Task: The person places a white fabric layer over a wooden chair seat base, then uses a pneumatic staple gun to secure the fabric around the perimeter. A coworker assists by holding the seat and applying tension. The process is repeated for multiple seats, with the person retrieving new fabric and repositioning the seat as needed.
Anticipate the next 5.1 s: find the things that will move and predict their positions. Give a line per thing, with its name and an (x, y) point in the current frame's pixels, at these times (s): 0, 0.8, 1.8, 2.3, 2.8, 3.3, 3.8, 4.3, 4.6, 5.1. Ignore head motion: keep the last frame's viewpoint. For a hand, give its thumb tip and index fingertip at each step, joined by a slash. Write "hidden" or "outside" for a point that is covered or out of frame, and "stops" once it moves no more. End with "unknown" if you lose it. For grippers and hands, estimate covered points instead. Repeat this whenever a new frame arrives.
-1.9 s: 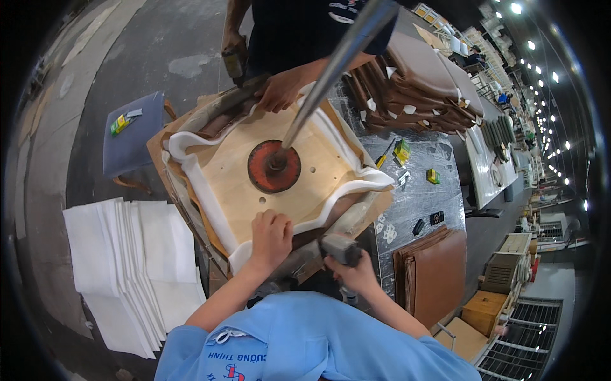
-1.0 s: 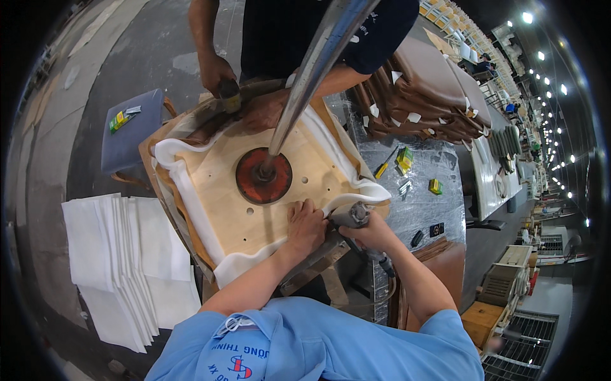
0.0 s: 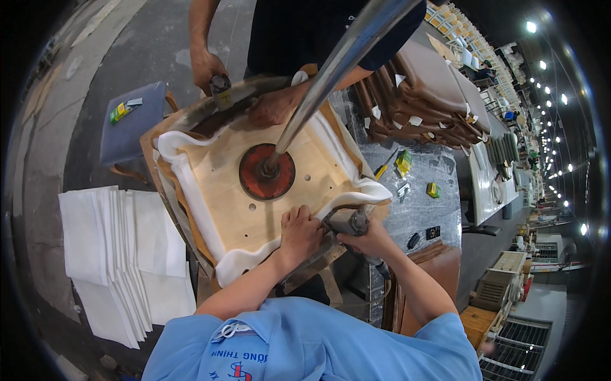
grey pneumatic staple gun: (348, 223) (343, 228) (340, 230) (336, 234) (331, 239) (332, 245) (330, 246) (327, 248) (321, 254) (324, 255)
left hand: (321, 231)/(317, 228) (318, 233)/(313, 230) (311, 239)/(305, 236) (307, 240)/(303, 236) (304, 244)/(298, 238) (302, 243)/(296, 240) (297, 245)/(294, 240) (294, 247)/(292, 242) (294, 245)/(291, 242) (289, 248)/(286, 221)
right hand: (337, 237)/(341, 222) (333, 242)/(336, 230) (328, 245)/(332, 230) (323, 247)/(328, 232) (318, 252)/(324, 232) (318, 258)/(322, 236) (314, 257)/(320, 238) (310, 261)/(317, 241) (304, 266)/(314, 245) (306, 266)/(315, 246)

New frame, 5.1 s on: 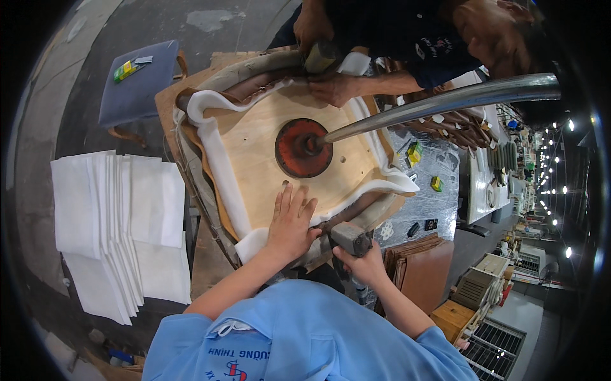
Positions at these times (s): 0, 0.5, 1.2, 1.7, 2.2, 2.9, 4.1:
grey pneumatic staple gun: (351, 239) (348, 241) (347, 243) (334, 251) (328, 245) (369, 251) (364, 246)
left hand: (314, 229)/(315, 201) (318, 223)/(319, 197) (306, 212)/(311, 193) (253, 261)/(261, 263) (221, 233)/(210, 216) (271, 264)/(269, 247) (340, 229)/(334, 223)
right hand: (335, 249)/(341, 229) (331, 252)/(338, 231) (330, 255)/(338, 231) (319, 258)/(331, 233) (317, 256)/(329, 229) (352, 259)/(368, 235) (351, 253)/(360, 232)

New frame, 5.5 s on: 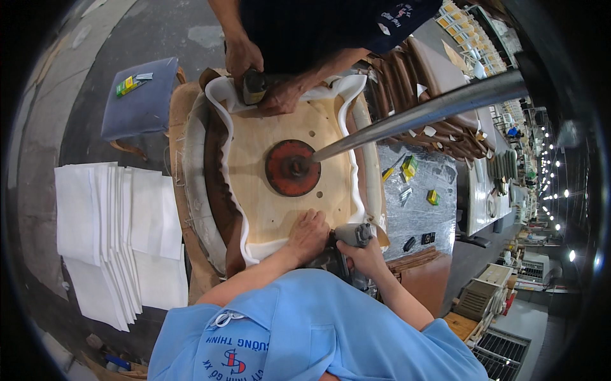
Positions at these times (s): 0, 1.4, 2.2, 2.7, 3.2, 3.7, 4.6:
grey pneumatic staple gun: (354, 235) (331, 264) (309, 245) (352, 262) (353, 242) (349, 236) (347, 234)
left hand: (328, 233)/(322, 233) (282, 245)/(274, 245) (284, 240)/(279, 241) (323, 240)/(314, 229) (325, 237)/(321, 232) (326, 233)/(323, 230) (319, 236)/(315, 231)
right hand: (340, 244)/(342, 241) (315, 271)/(325, 252) (288, 252)/(296, 250) (333, 264)/(337, 261) (337, 247)/(340, 245) (335, 243)/(342, 244) (332, 242)/(339, 241)

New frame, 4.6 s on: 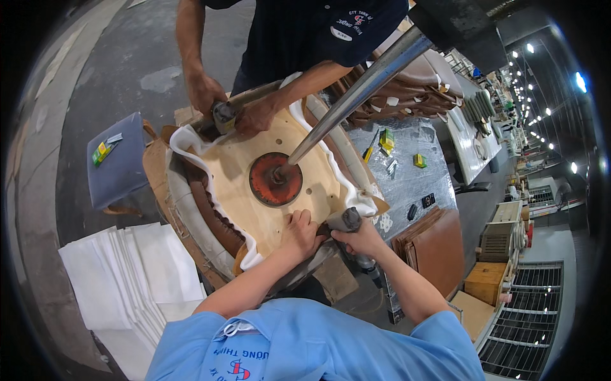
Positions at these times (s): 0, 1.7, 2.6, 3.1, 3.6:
grey pneumatic staple gun: (345, 222) (334, 229) (326, 235) (329, 239) (321, 243)
left hand: (320, 233)/(316, 229) (312, 239)/(306, 233) (303, 237)/(301, 233) (300, 238)/(299, 235) (285, 224)/(284, 221)
right hand: (333, 234)/(340, 231) (320, 242)/(327, 239) (313, 248)/(320, 244) (316, 253)/(321, 246) (307, 255)/(314, 252)

